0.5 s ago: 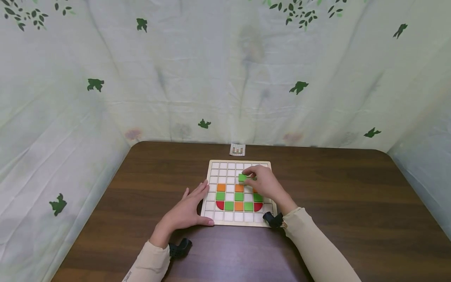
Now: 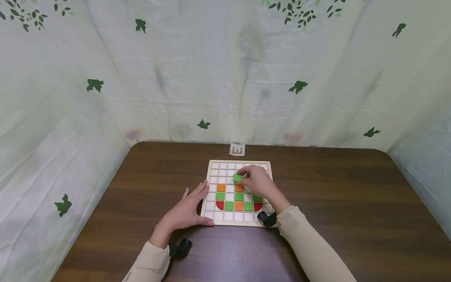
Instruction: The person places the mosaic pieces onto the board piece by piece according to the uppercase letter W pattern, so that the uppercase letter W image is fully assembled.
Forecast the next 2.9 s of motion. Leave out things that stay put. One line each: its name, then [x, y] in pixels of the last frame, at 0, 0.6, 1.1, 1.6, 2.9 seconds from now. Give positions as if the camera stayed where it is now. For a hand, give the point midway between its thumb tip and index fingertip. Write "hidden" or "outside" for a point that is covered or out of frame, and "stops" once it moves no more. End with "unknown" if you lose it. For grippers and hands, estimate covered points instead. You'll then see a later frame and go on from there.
green square mosaic tile: [237, 178] [232, 177] [227, 176] [224, 178] [223, 178]
right hand: [230, 178] [225, 177] [220, 177] [217, 177] [227, 172]

